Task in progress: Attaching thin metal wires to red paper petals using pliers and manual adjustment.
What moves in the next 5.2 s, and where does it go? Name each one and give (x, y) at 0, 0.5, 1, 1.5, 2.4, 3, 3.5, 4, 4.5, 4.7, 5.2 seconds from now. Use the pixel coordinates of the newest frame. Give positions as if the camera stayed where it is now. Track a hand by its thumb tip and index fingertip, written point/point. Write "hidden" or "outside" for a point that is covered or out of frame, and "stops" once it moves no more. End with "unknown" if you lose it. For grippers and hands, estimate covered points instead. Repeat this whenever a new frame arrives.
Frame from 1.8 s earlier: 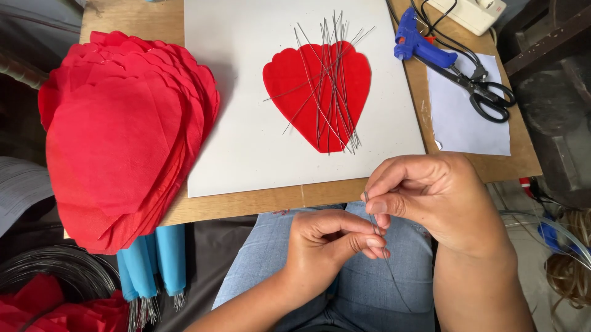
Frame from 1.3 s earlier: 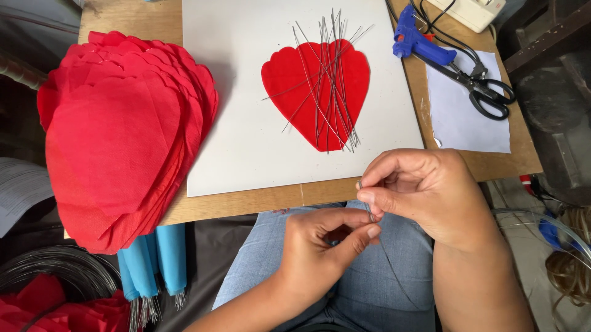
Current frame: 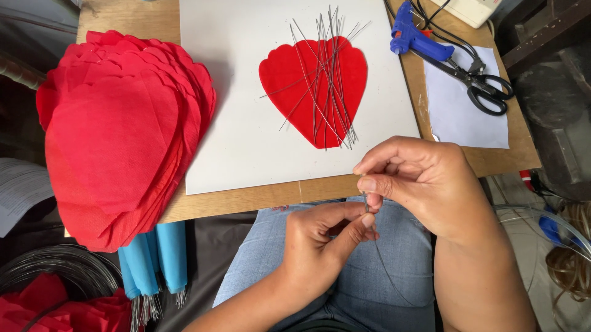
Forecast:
pair of thin metal wires: (372, 231) (353, 211) (351, 201) (356, 196) (354, 186) (361, 180) (366, 186) (380, 175) (367, 170) (328, 155) (318, 143)
left hand: (370, 217)/(376, 223) (345, 190)/(348, 189) (347, 179)/(346, 179) (356, 169)/(352, 171) (345, 154)/(342, 153) (365, 164)/(358, 166) (370, 166)/(372, 160) (376, 223)/(376, 213) (374, 214)/(372, 210) (350, 191)/(349, 188) (336, 177)/(340, 173)
right hand: (361, 183)/(357, 175) (366, 187)/(366, 184) (351, 207)/(349, 203) (353, 197)/(353, 196) (389, 222)/(386, 218) (367, 188)/(366, 189) (365, 196)/(365, 196) (378, 180)/(380, 180) (366, 174)/(364, 171) (366, 205)/(366, 191) (358, 225)/(361, 222)

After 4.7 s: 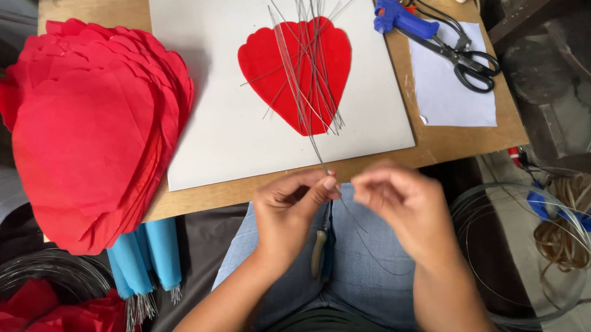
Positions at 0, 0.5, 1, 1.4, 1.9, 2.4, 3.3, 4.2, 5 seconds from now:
pliers with teal and beige handles: (323, 242) (323, 242) (323, 242) (323, 242) (323, 242) (323, 242) (329, 229) (408, 273) (410, 272)
pair of thin metal wires: (312, 143) (302, 131) (320, 135) (275, 135) (232, 255) (300, 259) (313, 232) (313, 236) (336, 257)
left hand: (337, 179)/(335, 177) (321, 166)/(325, 161) (342, 182)/(333, 160) (323, 177)/(313, 159) (341, 271)/(331, 268) (338, 255)/(346, 263) (352, 241)/(365, 250) (356, 238)/(365, 250) (388, 266)/(391, 283)
right hand: (354, 193)/(353, 179) (347, 214)/(350, 210) (342, 214)/(344, 215) (349, 224)/(350, 222) (343, 273)/(355, 275) (363, 244)/(354, 255) (291, 277)/(292, 285) (437, 305)/(421, 275) (432, 302)/(422, 290)

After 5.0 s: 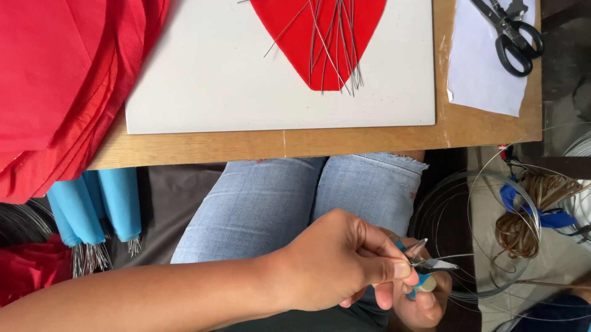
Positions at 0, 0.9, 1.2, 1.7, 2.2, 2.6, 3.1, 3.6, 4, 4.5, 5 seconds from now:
pliers with teal and beige handles: (417, 267) (382, 246) (396, 227) (329, 223) (315, 215) (293, 236) (299, 233) stops
pair of thin metal wires: (360, 258) (337, 236) (320, 229) (322, 16) (315, 27) stops
long thin silver wire: hidden (423, 212) (433, 208) (367, 212) (369, 204) (340, 184) (250, 257) (325, 117) (343, 118) (330, 162) (319, 136)
left hand: (410, 268)/(409, 287) (381, 242)/(388, 251) (342, 240)/(366, 248) (384, 123)/(370, 116) (338, 199)/(341, 214) (311, 176)/(303, 182) (221, 243)/(221, 261) (213, 29)/(193, 80) (260, 75)/(257, 93) (300, 17)/(262, 38) (314, 46)/(326, 30)
right hand: (426, 295)/(422, 285) (363, 261)/(359, 270) (376, 230)/(369, 228) (320, 233)/(325, 225) (318, 227)/(329, 205) (310, 306)/(315, 231) (444, 207)/(446, 198) (405, 260)/(398, 263) (425, 192)/(424, 167) (366, 277)/(346, 275) (358, 233)/(340, 205)

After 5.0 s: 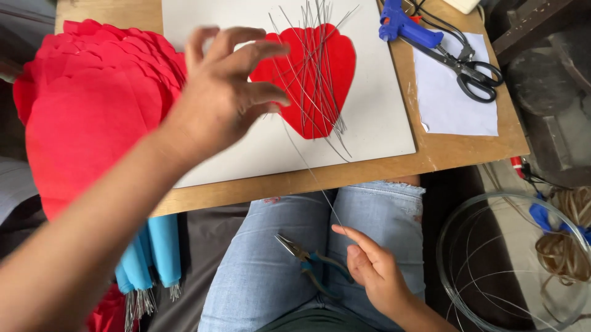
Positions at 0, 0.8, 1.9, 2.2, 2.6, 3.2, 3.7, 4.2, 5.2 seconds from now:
long thin silver wire: (309, 171) (309, 180) (323, 211) (318, 216) (318, 204) (321, 210) (320, 204) (315, 191) (318, 172)
left hand: (284, 109)/(286, 99) (322, 191)/(326, 207) (304, 181)/(316, 192) (302, 177)/(312, 194) (301, 177)/(303, 183) (313, 180)/(313, 186) (316, 183)/(316, 190) (310, 170)/(311, 171) (329, 194)/(334, 192)
right hand: (352, 248)/(336, 227) (351, 272)/(330, 257) (352, 257)/(338, 236) (349, 266)/(333, 248) (349, 264)/(336, 243) (342, 261)/(330, 238) (341, 255)/(329, 228) (341, 250)/(328, 229) (339, 246)/(329, 239)

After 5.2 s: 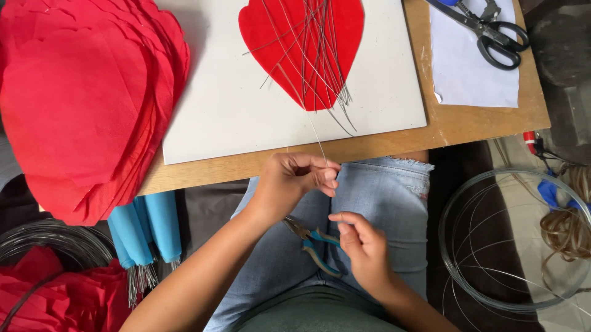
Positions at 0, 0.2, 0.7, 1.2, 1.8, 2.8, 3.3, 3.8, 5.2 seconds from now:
long thin silver wire: (321, 149) (324, 146) (307, 145) (323, 148) (292, 132) (307, 147) (303, 130) (297, 131) (295, 166)
left hand: (333, 174)/(338, 171) (336, 181)/(338, 177) (319, 157)/(319, 159) (352, 194)/(352, 180) (323, 169)/(325, 183) (321, 171)/(325, 155) (328, 172)/(331, 157) (314, 151)/(322, 150) (276, 124)/(294, 127)
right hand: (342, 227)/(331, 220) (343, 228)/(326, 227) (351, 235)/(338, 228) (355, 227)/(348, 223) (345, 225)/(339, 220) (342, 241)/(332, 242) (342, 207)/(322, 196) (339, 213)/(319, 199) (343, 241)/(328, 222)

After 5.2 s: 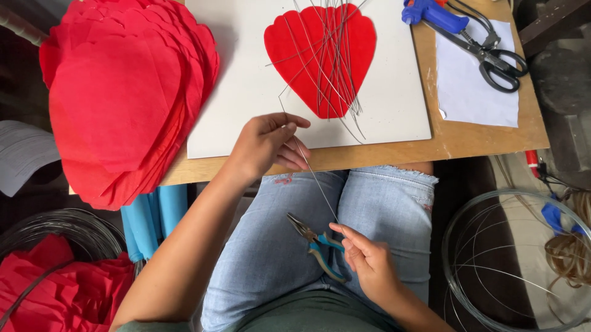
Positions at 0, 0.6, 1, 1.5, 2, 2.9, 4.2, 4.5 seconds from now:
long thin silver wire: (307, 166) (305, 129) (320, 101) (313, 119) (315, 137) (321, 142) (451, 71) (434, 72)
left hand: (293, 126)/(309, 130) (257, 49)/(276, 59) (343, 156)/(346, 164) (344, 163)/(350, 171) (306, 119)/(312, 127) (306, 107)/(313, 112) (288, 32)/(292, 37) (293, 51)/(290, 60)
right hand: (349, 242)/(335, 224) (355, 231)/(338, 220) (358, 213)/(345, 201) (374, 217)/(360, 214) (374, 234)/(363, 223) (365, 224)/(351, 215) (445, 162)/(438, 151) (431, 161)/(424, 150)

